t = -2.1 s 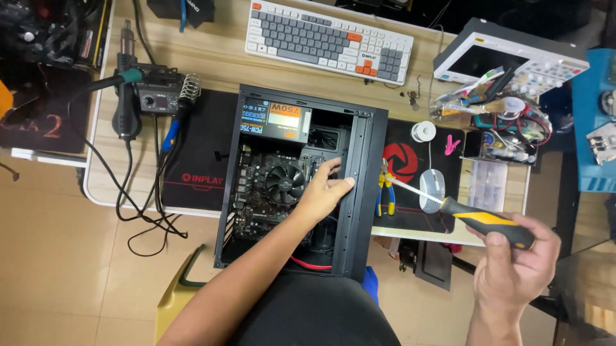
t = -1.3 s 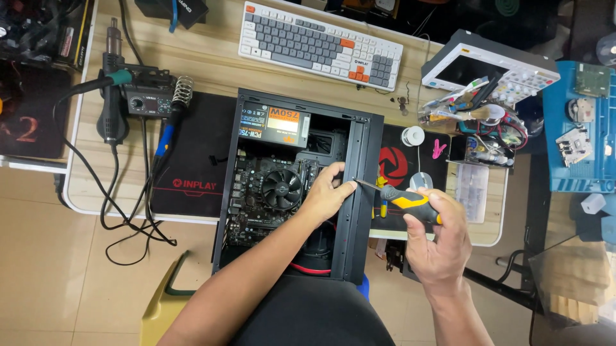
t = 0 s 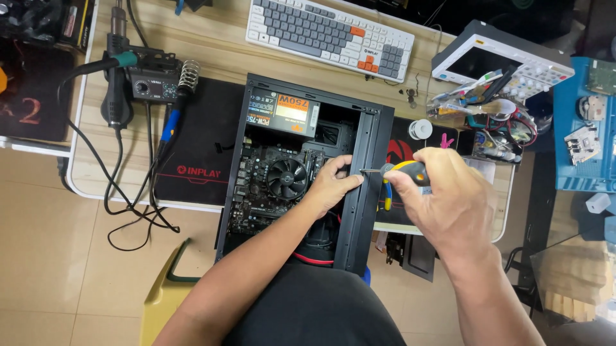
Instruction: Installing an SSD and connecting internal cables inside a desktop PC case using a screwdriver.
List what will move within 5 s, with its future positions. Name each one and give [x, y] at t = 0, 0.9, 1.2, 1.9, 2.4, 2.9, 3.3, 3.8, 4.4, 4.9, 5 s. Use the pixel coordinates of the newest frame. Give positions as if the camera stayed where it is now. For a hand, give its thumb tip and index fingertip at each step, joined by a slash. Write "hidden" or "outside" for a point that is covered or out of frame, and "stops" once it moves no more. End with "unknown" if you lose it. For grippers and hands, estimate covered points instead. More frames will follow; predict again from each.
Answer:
yellow and black screwdriver: [395, 172] [391, 173] [395, 173] [395, 174] [402, 172] [398, 178] [403, 180] [405, 181] [433, 204] [446, 207] [455, 208]
left hand: [360, 177]/[359, 161] [361, 179]/[356, 162] [361, 178]/[357, 162] [358, 180]/[363, 168] [359, 177]/[358, 171] stops
right hand: [392, 175]/[418, 163] [407, 166]/[417, 152] [411, 174]/[422, 146] [419, 189]/[410, 143] [410, 169]/[438, 146] [411, 194]/[414, 163] [407, 187]/[429, 172] [406, 196]/[431, 191] [449, 217]/[459, 198] [469, 222]/[485, 204] [480, 222]/[497, 207]

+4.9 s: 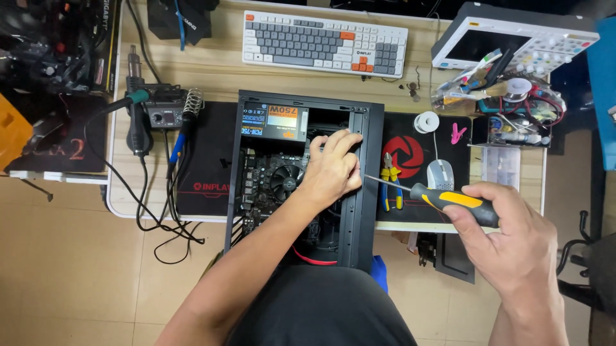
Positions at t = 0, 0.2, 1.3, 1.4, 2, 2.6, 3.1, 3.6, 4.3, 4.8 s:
yellow and black screwdriver: [429, 196] [440, 196] [432, 212] [431, 213] [389, 220] [384, 217] [378, 215] [375, 214] [380, 213] [384, 213]
left hand: [352, 165]/[347, 170] [340, 169]/[340, 170] [211, 183]/[215, 182] [206, 190]/[210, 186] [343, 210]/[346, 196] [349, 202]/[347, 201] [346, 205]/[344, 199] [341, 176]/[352, 180] [346, 167]/[356, 176] [346, 165]/[355, 175]
right hand: [452, 209]/[469, 190] [466, 208]/[484, 191] unknown

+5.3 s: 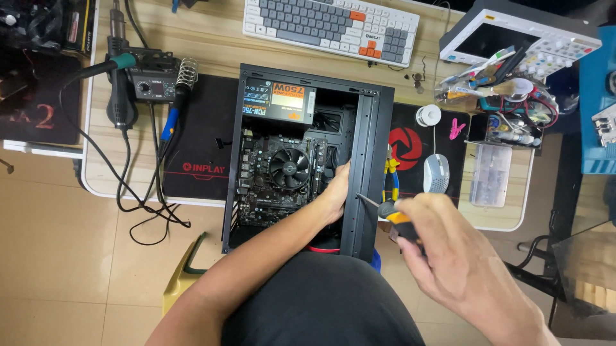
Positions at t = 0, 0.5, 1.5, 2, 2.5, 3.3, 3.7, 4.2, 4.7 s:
yellow and black screwdriver: [390, 211] [391, 212] [424, 213] [434, 195] [412, 191] [414, 188] [414, 189] [397, 212] [397, 212]
dark gray 2.5-inch SSD: hidden hidden [342, 176] [332, 177] [327, 187] [320, 197] [319, 191] [343, 194] [378, 187]
left hand: [356, 155]/[361, 168] [355, 156]/[360, 167] [338, 153]/[349, 176] [326, 155]/[344, 175] [318, 185]/[322, 171] [330, 176]/[331, 171] [324, 179]/[331, 164] [348, 177]/[345, 161] [332, 219]/[333, 216]
right hand: [400, 239]/[407, 204] [402, 234]/[409, 213] [442, 238]/[450, 213] [440, 213]/[454, 203] [406, 208]/[423, 199] [408, 208]/[424, 198] [412, 207]/[428, 197] [387, 199]/[389, 186] [379, 183]/[384, 189]

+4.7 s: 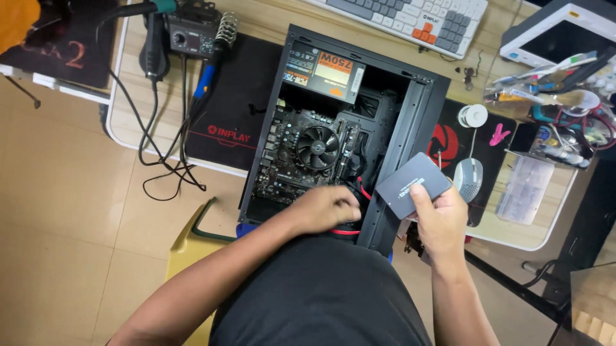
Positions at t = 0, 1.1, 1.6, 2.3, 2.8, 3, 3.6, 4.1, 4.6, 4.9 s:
dark gray 2.5-inch SSD: [413, 185] [409, 182] [418, 179] [418, 170] [415, 175] [414, 176] [418, 182] [413, 177] [409, 180] [404, 180]
red SATA data cable: [346, 232] [346, 232] [346, 232] [346, 232] [346, 232] [346, 232] [346, 232] [345, 228] [353, 206] [337, 230]
black SATA power cable: hidden hidden hidden [347, 211] [348, 185] [354, 189] [346, 201] [343, 208] [340, 216] [339, 221]
left hand: [356, 210]/[356, 207] [361, 214]/[362, 213] [355, 229]/[353, 230] [341, 217]/[344, 212] [355, 199]/[344, 195] [361, 199]/[353, 194] [335, 204]/[342, 203] [334, 227]/[334, 234] [324, 212]/[331, 222] [314, 221]/[328, 225]
right hand: [416, 181]/[419, 188] [413, 182]/[416, 174] [420, 178]/[428, 163] [421, 170]/[429, 154] [419, 174]/[428, 158] [416, 176]/[427, 159] [420, 181]/[429, 167] [415, 177]/[426, 160] [414, 177]/[422, 166] [407, 178]/[417, 168]

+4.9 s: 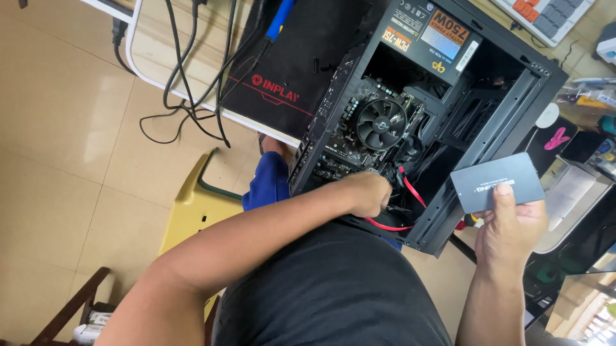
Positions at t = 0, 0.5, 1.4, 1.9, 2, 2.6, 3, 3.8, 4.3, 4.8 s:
dark gray 2.5-inch SSD: [498, 183] [492, 183] [509, 184] [516, 183] [509, 183] [491, 193] stops
black SATA power cable: [397, 209] [396, 206] [423, 188] [443, 177] [446, 183] [450, 193] [454, 194] stops
left hand: [369, 204]/[381, 210] [363, 217]/[366, 213] [416, 191]/[427, 187] [442, 185]/[449, 175] [445, 184]/[453, 179] [451, 196]/[462, 187] [453, 197]/[463, 189] [453, 197]/[463, 189] [452, 196]/[459, 185] [453, 193]/[456, 181]
right hand: [509, 183]/[513, 171] [503, 183]/[510, 174] [523, 177]/[515, 184] [535, 179]/[516, 190] [525, 178]/[509, 189] [504, 189]/[491, 193] [505, 192]/[486, 192] [511, 191]/[490, 191] [507, 191]/[496, 190] [501, 190]/[497, 189]

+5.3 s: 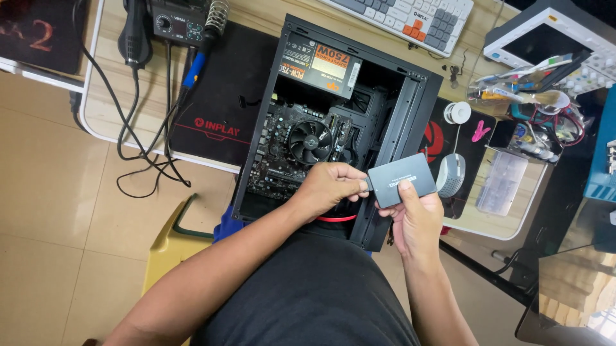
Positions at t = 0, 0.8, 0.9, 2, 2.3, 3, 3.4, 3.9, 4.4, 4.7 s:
dark gray 2.5-inch SSD: [401, 181] [399, 183] [398, 184] [410, 172] [409, 171] [411, 171] [410, 167] [401, 145] [412, 153] [407, 162]
red SATA data cable: [337, 219] [337, 219] [337, 219] [347, 216] [357, 212] [361, 206] [362, 206] [354, 214] [338, 225] [338, 227]
black SATA power cable: [369, 184] [365, 189] [364, 189] [371, 177] [370, 176] [372, 175] [370, 170] [363, 150] [376, 155] [375, 163]
left hand: [365, 186]/[369, 177] [364, 187]/[367, 179] [364, 187]/[367, 179] [332, 221]/[329, 222] [344, 228]/[340, 226] [369, 199]/[355, 208] [358, 194]/[358, 184] [349, 173]/[339, 157] [364, 188]/[375, 180] [365, 191]/[378, 179]
right hand: [403, 179]/[403, 177] [395, 183]/[399, 178] [395, 182]/[399, 177] [413, 171]/[412, 172] [412, 170]/[411, 171] [413, 171]/[410, 172] [411, 167]/[409, 166] [399, 147]/[403, 147] [415, 153]/[408, 157] [415, 162]/[404, 168]

